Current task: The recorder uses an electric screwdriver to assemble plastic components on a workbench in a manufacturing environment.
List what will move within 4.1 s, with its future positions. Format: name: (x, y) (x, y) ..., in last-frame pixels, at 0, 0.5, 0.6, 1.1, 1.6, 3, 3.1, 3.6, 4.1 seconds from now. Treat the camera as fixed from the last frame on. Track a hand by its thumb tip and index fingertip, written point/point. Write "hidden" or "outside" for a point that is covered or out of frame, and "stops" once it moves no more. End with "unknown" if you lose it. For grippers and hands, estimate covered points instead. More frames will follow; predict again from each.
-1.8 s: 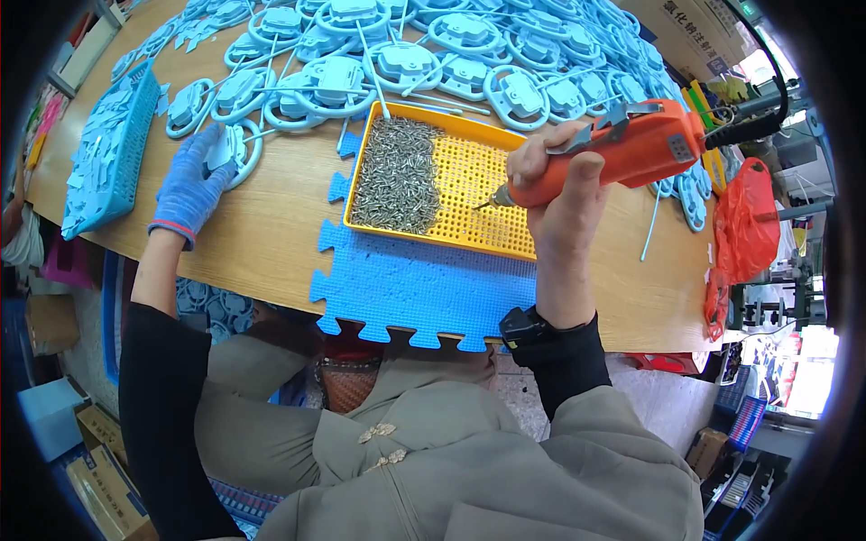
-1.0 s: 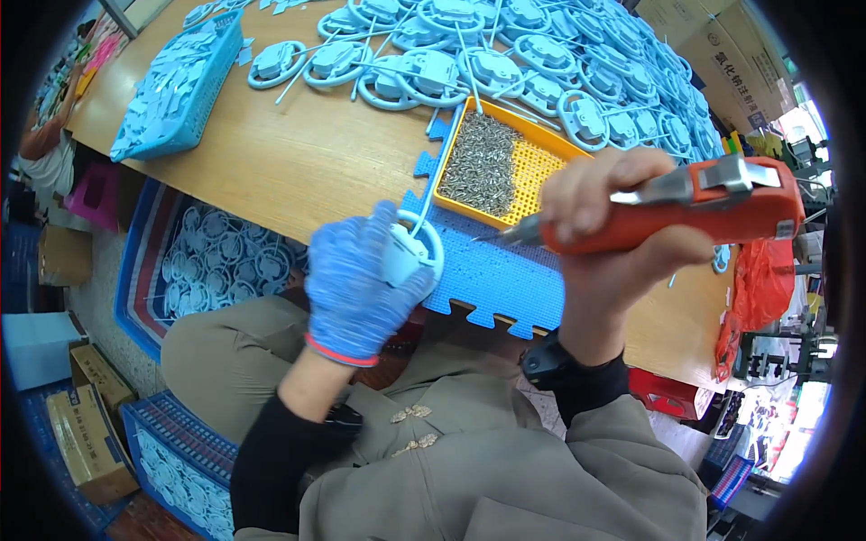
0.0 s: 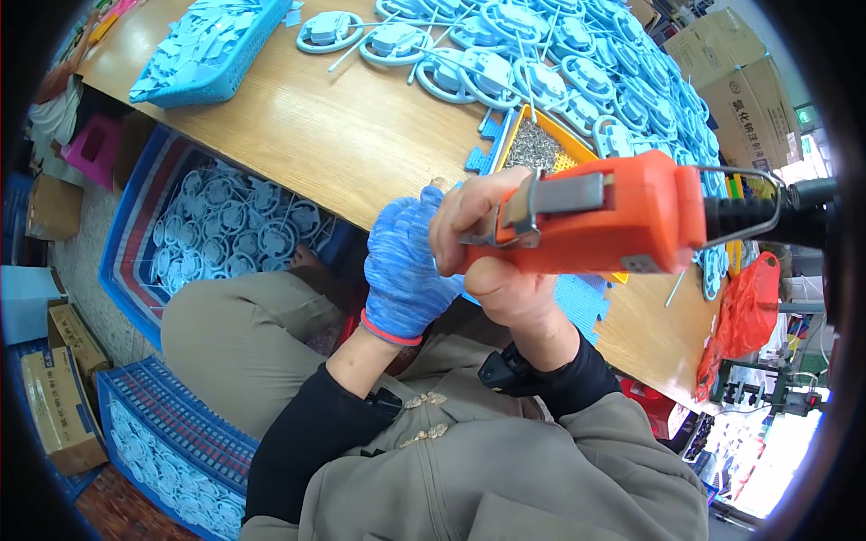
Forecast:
orange electric screwdriver: (582, 219) (705, 211) (709, 211) (701, 202) (691, 197) (663, 215) (657, 209) (642, 193) (649, 184)
light blue toy steering wheel: (375, 231) (305, 223) hidden hidden hidden hidden hidden hidden hidden
light blue toy steering wheel: hidden hidden hidden hidden (390, 135) (487, 248) stops
left hand: (481, 248)/(455, 202) (334, 230)/(280, 183) (354, 202)/(312, 138) (393, 61)/(407, 17) (375, 139)/(386, 102) (492, 306)/(516, 293) (496, 304)/(520, 290) (500, 308)/(519, 283) (499, 305)/(517, 291)
right hand: (469, 290)/(465, 209) (731, 242)/(665, 174) (735, 239)/(679, 178) (704, 212)/(671, 179) (690, 205)/(654, 170) (691, 269)/(613, 186) (655, 251)/(595, 180) (635, 231)/(582, 170) (659, 212)/(589, 156)

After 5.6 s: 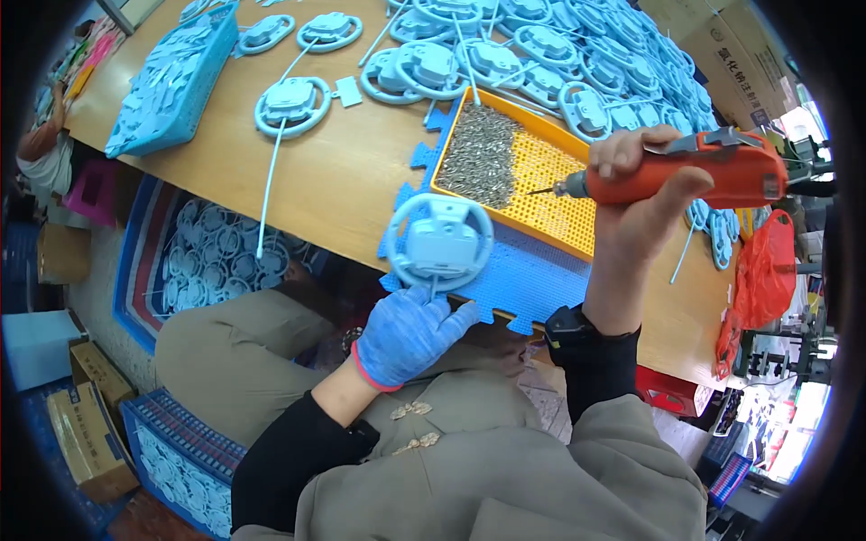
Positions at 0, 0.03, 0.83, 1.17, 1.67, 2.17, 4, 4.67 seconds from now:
orange electric screwdriver: (683, 170) (678, 171) (590, 158) (582, 156) (676, 185) (669, 147) (525, 92) (635, 170)
light blue toy steering wheel: (440, 241) (441, 241) (438, 253) (425, 263) hidden hidden hidden hidden
left hand: (448, 320)/(469, 307) (447, 319)/(469, 305) (447, 318)/(470, 300) (450, 318)/(461, 305) (101, 335)/(91, 315) (248, 330)/(234, 314) (288, 351)/(271, 350) (225, 408)/(231, 395)
right hand: (716, 192)/(647, 133) (712, 197)/(635, 132) (570, 194)/(511, 148) (574, 163)/(520, 145) (715, 197)/(655, 146) (699, 109)/(668, 107) (470, 36)/(489, 62) (691, 155)/(626, 126)

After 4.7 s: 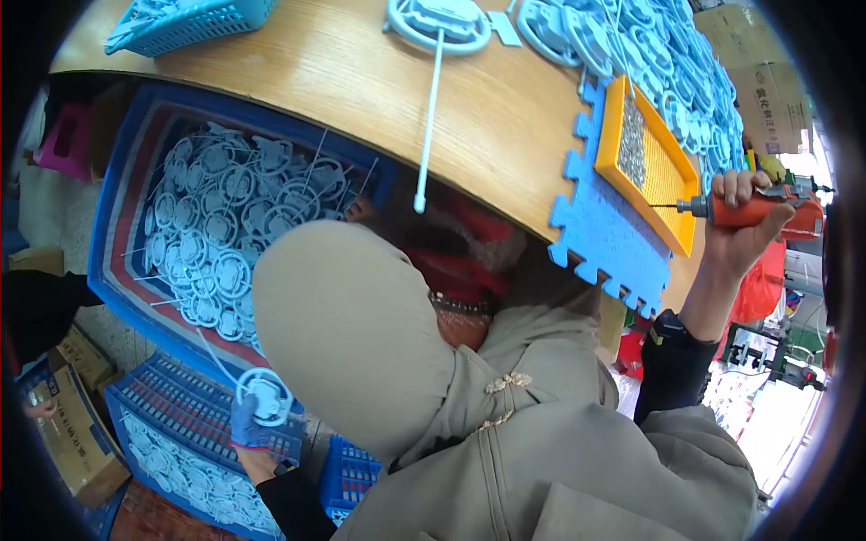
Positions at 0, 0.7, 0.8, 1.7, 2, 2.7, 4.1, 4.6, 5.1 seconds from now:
orange electric screwdriver: (758, 211) (760, 324) (760, 329) (777, 245) (774, 237) (772, 229) (752, 245) (747, 235) (742, 252)
light blue toy steering wheel: (264, 396) (559, 162) (562, 151) (542, 148) (539, 148) (543, 148) (546, 148) (545, 144) (540, 143)
left hand: (253, 397)/(254, 378) (569, 169)/(556, 152) (571, 171)/(563, 164) (539, 198)/(532, 222) (538, 197)/(529, 221) (551, 197)/(538, 219) (557, 182)/(544, 206) (539, 179)/(539, 201) (536, 174)/(528, 195)
right hand: (791, 220)/(758, 180) (769, 336)/(751, 296) (767, 341)/(750, 303) (787, 262)/(761, 219) (785, 251)/(757, 211) (786, 239)/(756, 202) (763, 241)/(742, 218) (754, 231)/(733, 210) (747, 250)/(731, 227)

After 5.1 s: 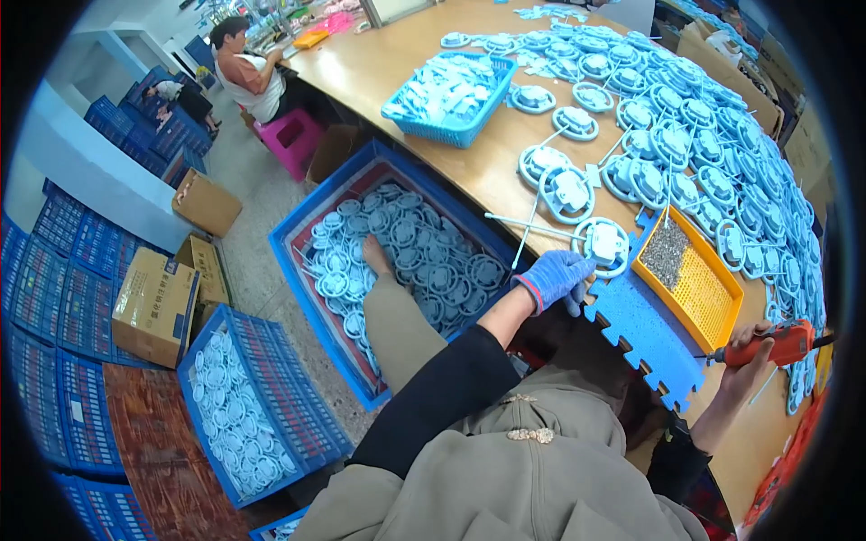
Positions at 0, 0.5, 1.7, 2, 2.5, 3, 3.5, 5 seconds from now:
orange electric screwdriver: (767, 348) (766, 341) (769, 393) (765, 388) (769, 401) (785, 357) (786, 316) (788, 323)
light blue toy steering wheel: (567, 192) (567, 192) (567, 192) (567, 192) (567, 192) (567, 192) (568, 192) (660, 329)
left hand: (592, 263)/(589, 280) (593, 256)/(590, 278) (666, 247)/(671, 238) (747, 260)/(752, 261) (508, 226)/(518, 227) (461, 223)/(444, 203) (567, 206)/(585, 179) (644, 353)/(678, 312)
right hand: (769, 342)/(759, 327) (772, 337)/(758, 321) (760, 387)/(763, 379) (755, 374)/(751, 371) (763, 399)/(760, 385) (781, 359)/(771, 335) (772, 299)/(770, 291) (793, 330)/(775, 302)

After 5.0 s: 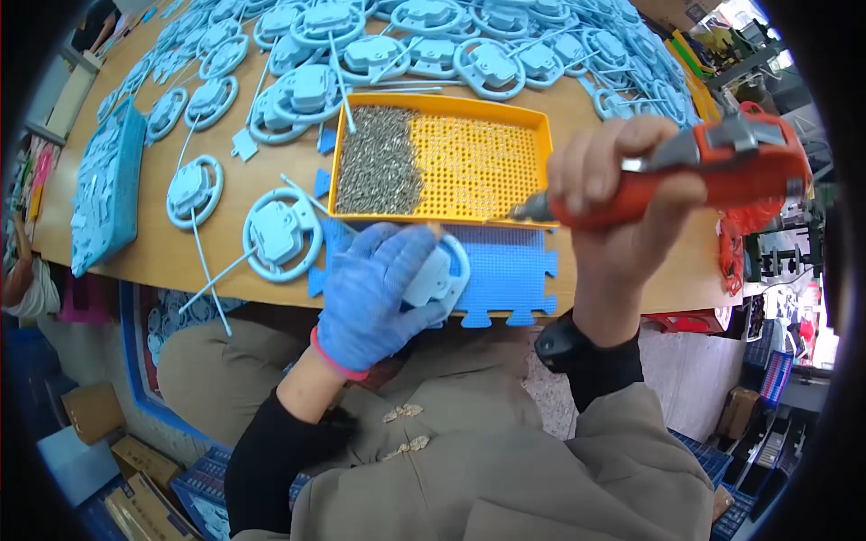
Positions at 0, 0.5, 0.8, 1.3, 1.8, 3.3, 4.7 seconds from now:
orange electric screwdriver: (677, 173) (612, 254) (608, 257) (625, 260) (610, 266) (630, 119) (492, 220)
light blue toy steering wheel: (428, 275) (427, 278) (427, 276) (427, 278) (429, 279) (248, 297) hidden
light blue toy steering wheel: (281, 233) (281, 233) (281, 233) (281, 233) (281, 233) (281, 233) (370, 286)
left hand: (435, 308)/(435, 236) (449, 308)/(431, 223) (450, 308)/(434, 230) (444, 299)/(443, 279) (446, 306)/(431, 246) (282, 326)/(252, 278) (397, 301)/(353, 223)
right hand: (699, 192)/(615, 139) (575, 311)/(511, 235) (581, 314)/(511, 237) (645, 326)/(559, 224) (574, 330)/(528, 233) (601, 106)/(584, 102) (419, 300)/(413, 211)

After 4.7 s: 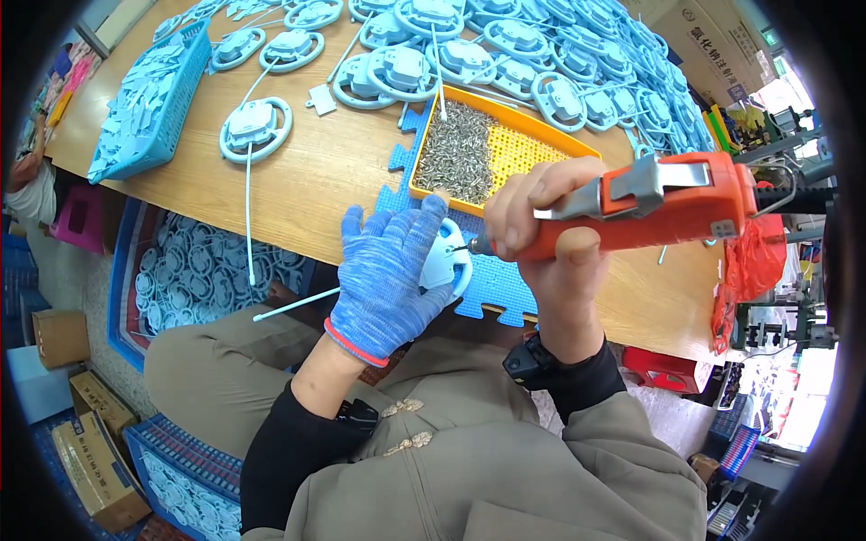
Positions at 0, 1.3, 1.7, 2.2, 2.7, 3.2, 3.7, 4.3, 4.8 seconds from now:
orange electric screwdriver: (622, 207) (677, 168) (669, 163) (678, 146) (646, 162) (627, 176) (663, 214) (616, 164) (603, 155)
light blue toy steering wheel: (256, 127) (258, 127) (283, 162) (464, 268) (475, 262) (453, 268) (451, 253) stops
left hand: (449, 283)/(437, 197) (264, 144)/(244, 99) (284, 167)/(275, 119) (462, 269)/(466, 217) (474, 270)/(473, 207) (462, 270)/(448, 207) (461, 275)/(444, 189) stops
right hand: (568, 251)/(549, 190) (653, 155)/(638, 145) (646, 151)/(635, 144) (657, 145)/(657, 122) (615, 179)/(616, 149) (584, 205)/(588, 163) (601, 217)/(584, 182) (540, 177)/(523, 153) (495, 175)/(506, 161)

